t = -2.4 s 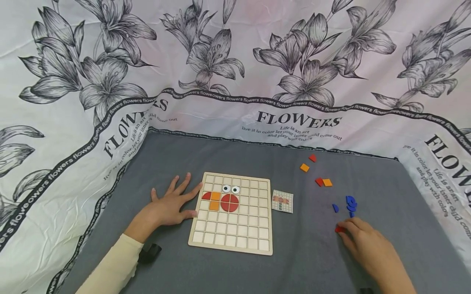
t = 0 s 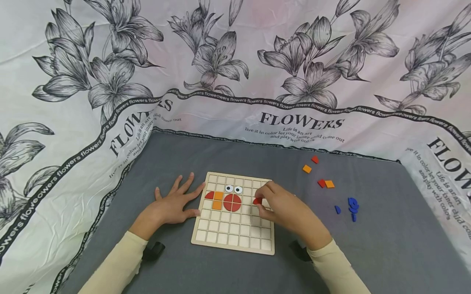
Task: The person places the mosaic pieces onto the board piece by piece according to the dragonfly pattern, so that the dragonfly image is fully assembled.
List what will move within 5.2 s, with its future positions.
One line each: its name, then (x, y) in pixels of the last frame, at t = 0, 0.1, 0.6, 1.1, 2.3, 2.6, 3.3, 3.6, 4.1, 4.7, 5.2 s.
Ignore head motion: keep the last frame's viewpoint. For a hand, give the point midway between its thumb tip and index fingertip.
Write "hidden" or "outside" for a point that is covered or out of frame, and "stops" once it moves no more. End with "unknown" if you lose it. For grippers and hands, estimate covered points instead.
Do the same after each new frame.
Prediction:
red quarter-circle mosaic piece: (258, 201) (251, 201) (221, 198) (208, 202) stops
right hand: (262, 201) (255, 201) (226, 198) (215, 201) (210, 204) (213, 202) (235, 194) (254, 186) (299, 173) (330, 182) (330, 185)

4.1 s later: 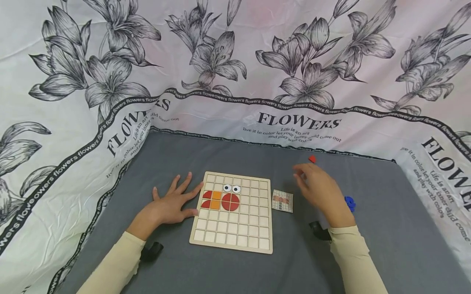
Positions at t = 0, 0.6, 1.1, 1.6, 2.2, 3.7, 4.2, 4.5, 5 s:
orange square mosaic piece: (326, 183) (326, 183) (325, 182) (324, 181) (326, 182) (272, 187) (251, 192) (246, 198) (245, 200)
right hand: (297, 172) (327, 181) (327, 184) (326, 182) (329, 186) (277, 188) (257, 194) (252, 199) (250, 198)

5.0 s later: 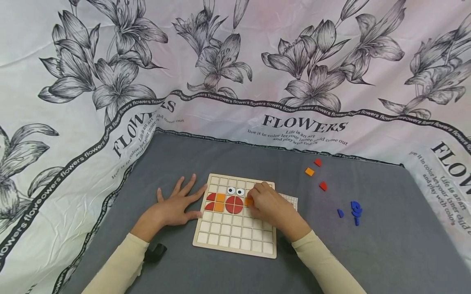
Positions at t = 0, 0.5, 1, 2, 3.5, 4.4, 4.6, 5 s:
red quarter-circle mosaic piece: (323, 186) (323, 186) (323, 186) (323, 186) (322, 185) (319, 186) (313, 186) (291, 188)
right hand: (254, 201) (253, 201) (253, 201) (269, 190) (323, 186) (322, 185) (317, 185) (294, 189)

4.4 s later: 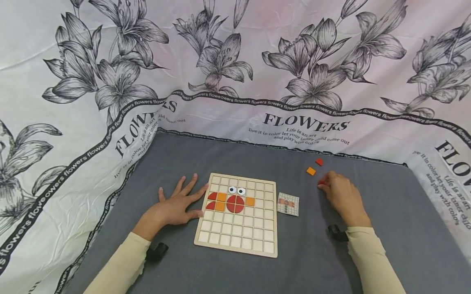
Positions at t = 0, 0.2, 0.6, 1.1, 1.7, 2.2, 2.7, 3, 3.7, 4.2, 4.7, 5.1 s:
red quarter-circle mosaic piece: (320, 185) (315, 185) (292, 187) (268, 197) (259, 201) stops
right hand: (323, 185) (318, 185) (294, 188) (271, 198) (261, 202) (260, 202) (261, 203) (261, 203) (261, 199) (276, 185) (299, 170) (308, 169)

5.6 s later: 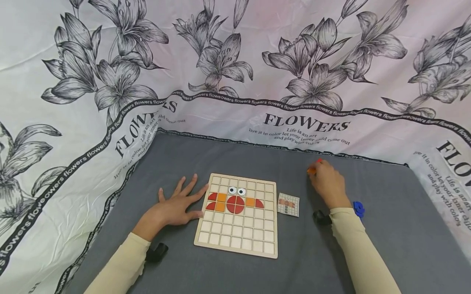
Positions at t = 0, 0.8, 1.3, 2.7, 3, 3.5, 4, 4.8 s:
orange square mosaic piece: (311, 171) (312, 174) (301, 179) (250, 211) stops
right hand: (312, 172) (314, 177) (303, 180) (251, 212) (251, 213) (250, 213) (250, 212) (276, 187)

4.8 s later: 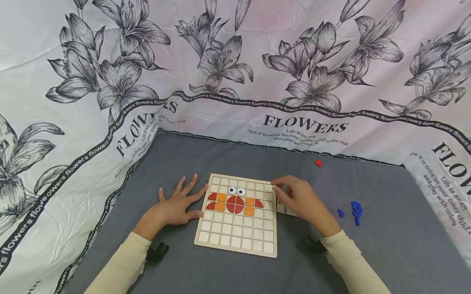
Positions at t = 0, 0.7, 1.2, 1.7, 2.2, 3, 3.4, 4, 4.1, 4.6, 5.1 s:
red quarter-circle mosaic piece: (319, 163) (319, 163) (319, 163) (317, 163) (321, 164) (286, 182) (265, 202) (260, 212) stops
right hand: (276, 187) (316, 161) (319, 165) (317, 162) (317, 168) (287, 184) (269, 204) (263, 213) stops

